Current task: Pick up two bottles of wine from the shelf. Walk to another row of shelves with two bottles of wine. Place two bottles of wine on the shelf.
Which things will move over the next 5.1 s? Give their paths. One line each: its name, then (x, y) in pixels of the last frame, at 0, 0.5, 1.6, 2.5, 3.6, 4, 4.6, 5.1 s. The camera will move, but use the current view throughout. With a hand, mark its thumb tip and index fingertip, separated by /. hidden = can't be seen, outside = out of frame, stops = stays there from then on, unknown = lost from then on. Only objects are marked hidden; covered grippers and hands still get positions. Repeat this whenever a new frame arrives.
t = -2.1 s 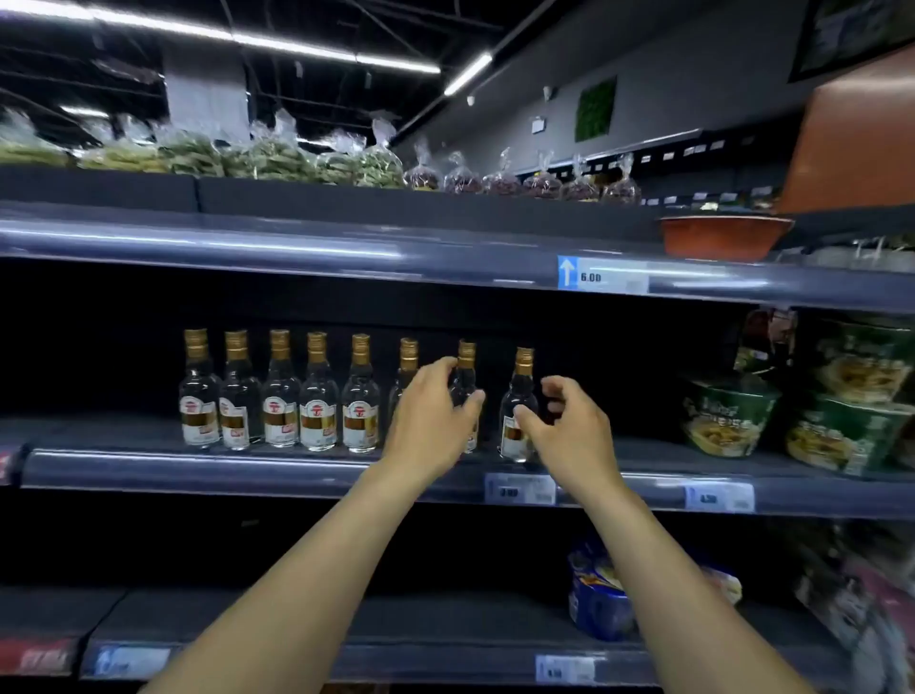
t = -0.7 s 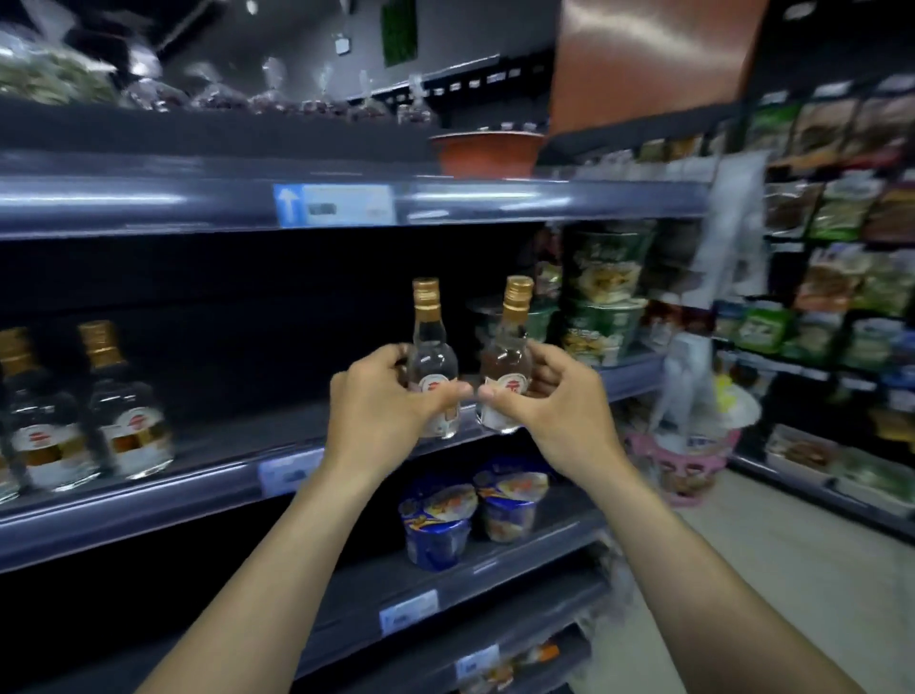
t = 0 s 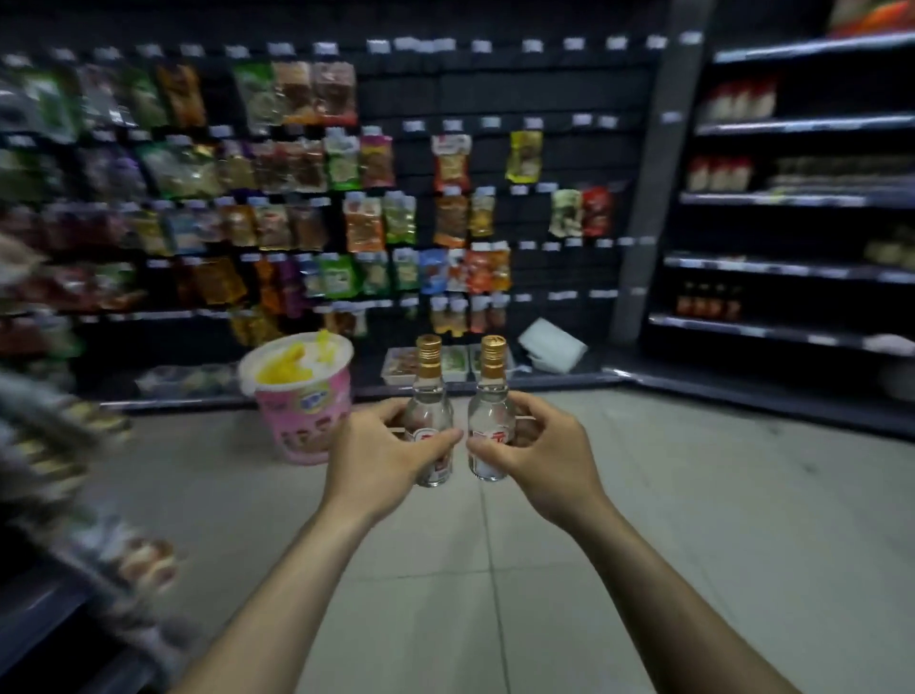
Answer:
small clear gold-capped liquor bottle: (429, 412) (686, 337) (865, 246) (868, 196) (811, 179) stops
small clear gold-capped liquor bottle: (492, 409) (730, 332) outside (902, 194) (830, 177) (826, 176) stops
left hand: (461, 432)/(433, 429) (709, 344)/(687, 345) (883, 246)/(872, 246) (881, 196)/(873, 196) (826, 177)/(811, 181) (814, 189)/(803, 184) (798, 183)/(786, 176) (796, 179)/(775, 173)
right hand: (467, 444)/(487, 397) (711, 348)/(728, 331) (907, 258)/outside (890, 202)/(900, 195) (822, 182)/(830, 177) (821, 186)/(828, 178) (816, 186)/(825, 178) (813, 186)/(822, 179)

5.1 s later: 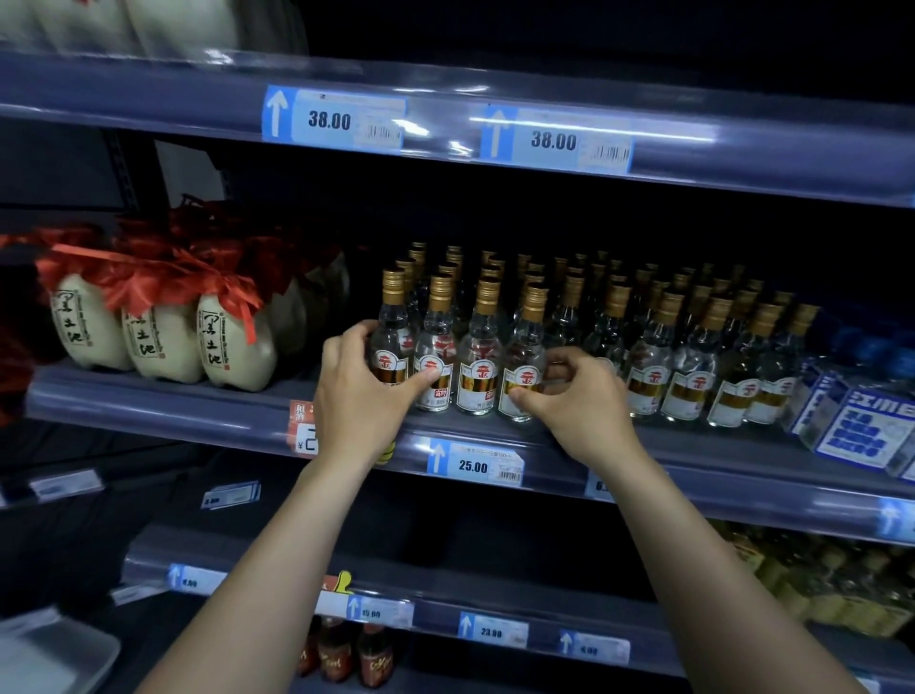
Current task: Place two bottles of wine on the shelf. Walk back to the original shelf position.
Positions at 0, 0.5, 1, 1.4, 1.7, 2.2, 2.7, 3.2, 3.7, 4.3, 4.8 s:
left hand: (436, 367)/(375, 321) (431, 382)/(379, 331) (447, 521)/(423, 479) outside unknown
right hand: (506, 390)/(535, 365) (514, 393)/(555, 354) (524, 505)/(542, 463) outside unknown

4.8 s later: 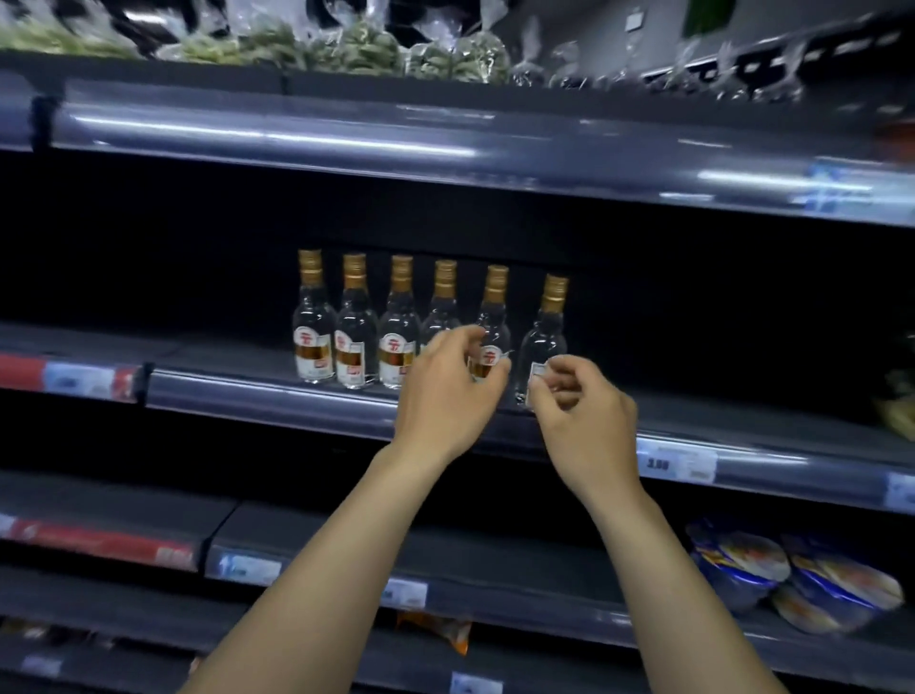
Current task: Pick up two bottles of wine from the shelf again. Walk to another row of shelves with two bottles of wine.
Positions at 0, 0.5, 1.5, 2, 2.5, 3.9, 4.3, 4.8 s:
small clear gold-capped liquor bottle: (490, 332) (492, 334) (589, 399) outside hidden hidden hidden hidden
small clear gold-capped liquor bottle: (542, 345) (541, 345) (667, 407) outside hidden hidden hidden hidden
left hand: (505, 356)/(483, 328) (511, 347)/(472, 316) (622, 426)/(595, 364) outside unknown
right hand: (533, 381)/(542, 371) (515, 366)/(547, 332) (634, 435)/(665, 420) outside unknown

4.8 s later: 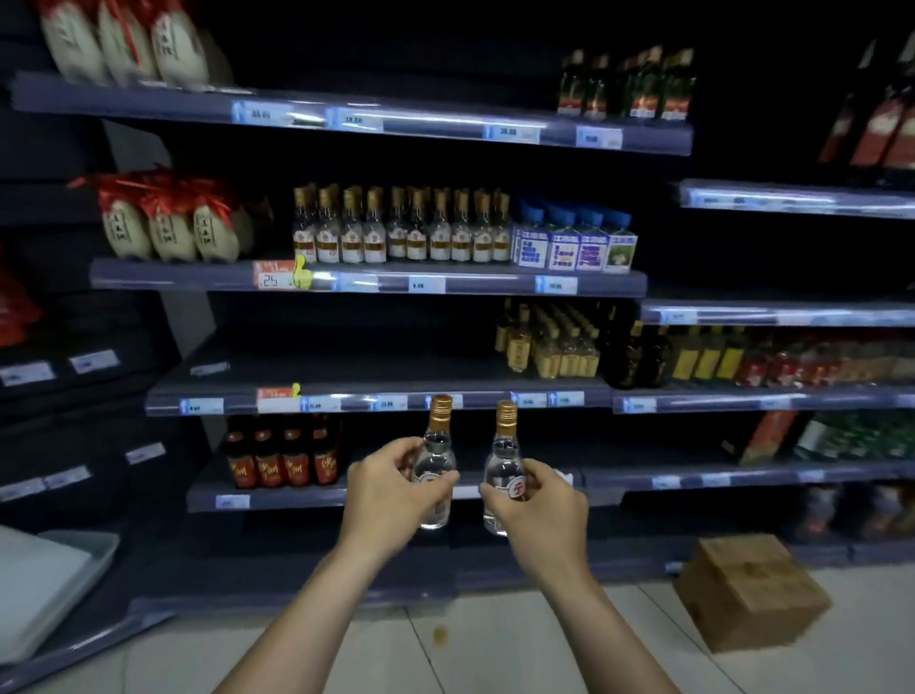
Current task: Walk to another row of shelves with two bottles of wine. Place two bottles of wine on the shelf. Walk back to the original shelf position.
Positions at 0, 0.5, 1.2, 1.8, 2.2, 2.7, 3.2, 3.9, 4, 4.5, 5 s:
small clear gold-capped liquor bottle: (435, 464) (433, 283) (406, 229) (404, 227) (399, 227) (395, 224) (396, 221) hidden hidden hidden hidden
small clear gold-capped liquor bottle: (503, 469) (466, 281) (427, 224) (427, 230) (421, 228) (416, 228) (417, 225) hidden hidden hidden hidden
left hand: (459, 479)/(436, 459) (445, 293)/(430, 285) (416, 232)/(396, 222) (412, 255)/(394, 239) (405, 257)/(387, 245) (395, 255)/(382, 249) (404, 270)/(396, 261) (291, 589)/(248, 589) outside unknown
right hand: (480, 488)/(496, 486) (449, 299)/(462, 295) (417, 239)/(432, 235) (427, 258)/(435, 241) (416, 252)/(429, 239) (413, 252)/(430, 237) (423, 271)/(429, 263) (327, 550)/(319, 527) (280, 644)/(270, 615) unknown

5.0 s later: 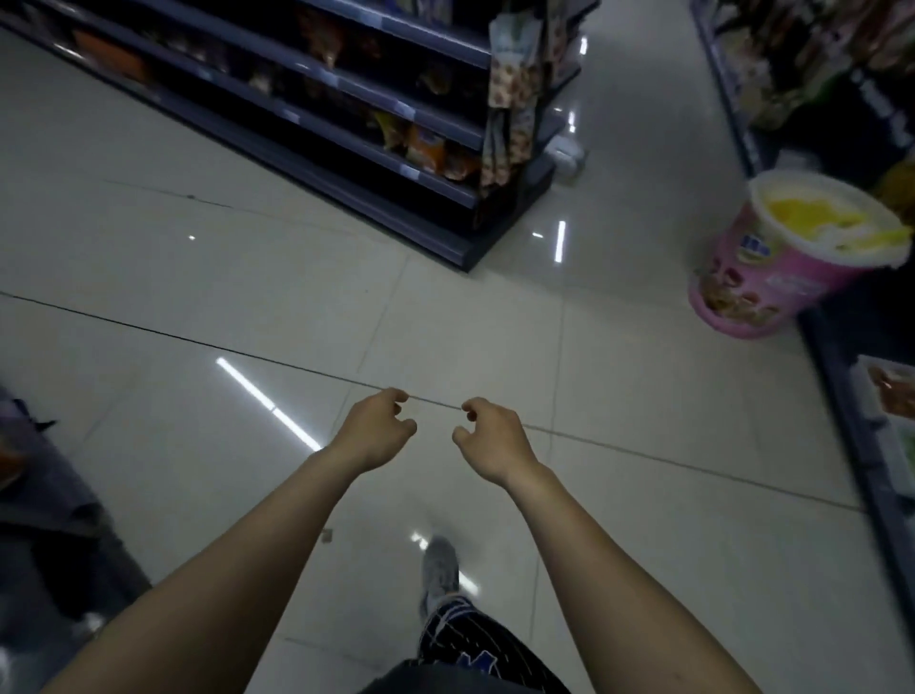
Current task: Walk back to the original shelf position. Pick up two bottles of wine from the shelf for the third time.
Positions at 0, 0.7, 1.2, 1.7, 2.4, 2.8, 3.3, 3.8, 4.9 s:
left hand: (413, 424)/(403, 400) (252, 127)/(244, 131) (229, 45)/(225, 53) outside/(194, 5) outside outside outside outside outside
right hand: (457, 429)/(467, 408) (299, 123)/(305, 122) (267, 48)/(273, 50) (240, 9)/(245, 14) outside outside outside outside outside

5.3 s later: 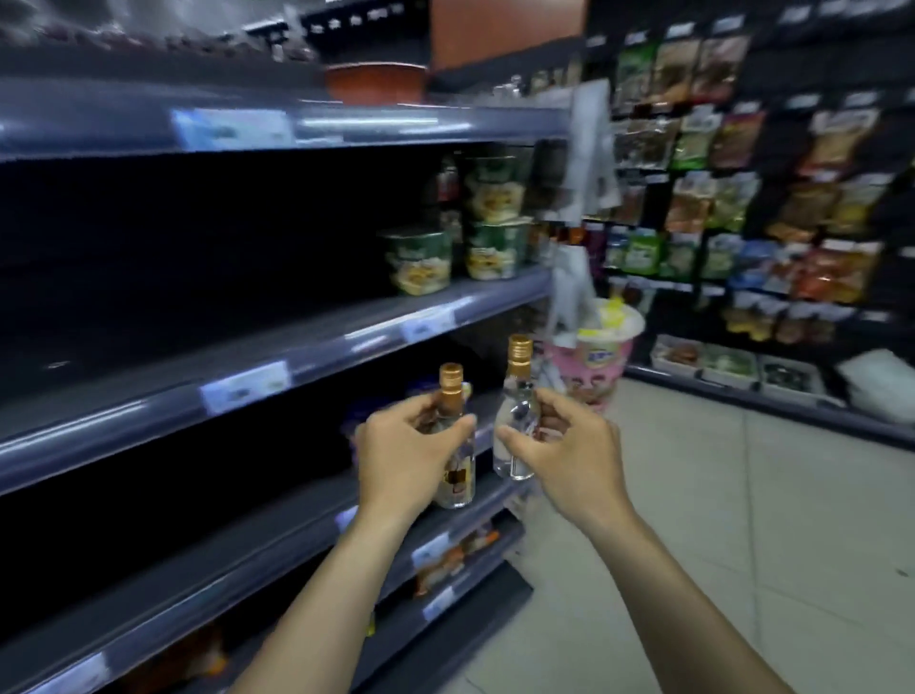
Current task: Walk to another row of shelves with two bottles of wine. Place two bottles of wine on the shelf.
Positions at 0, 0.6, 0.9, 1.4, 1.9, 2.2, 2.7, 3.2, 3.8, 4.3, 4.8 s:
small clear gold-capped liquor bottle: (453, 436) (860, 430) outside outside outside outside outside outside outside outside outside
small clear gold-capped liquor bottle: (516, 408) outside outside outside outside outside outside outside outside outside outside
left hand: (474, 419)/(460, 402) (904, 416)/(890, 402) outside outside outside outside outside outside outside outside outside
right hand: (493, 428)/(505, 396) outside outside outside outside outside outside outside outside outside outside

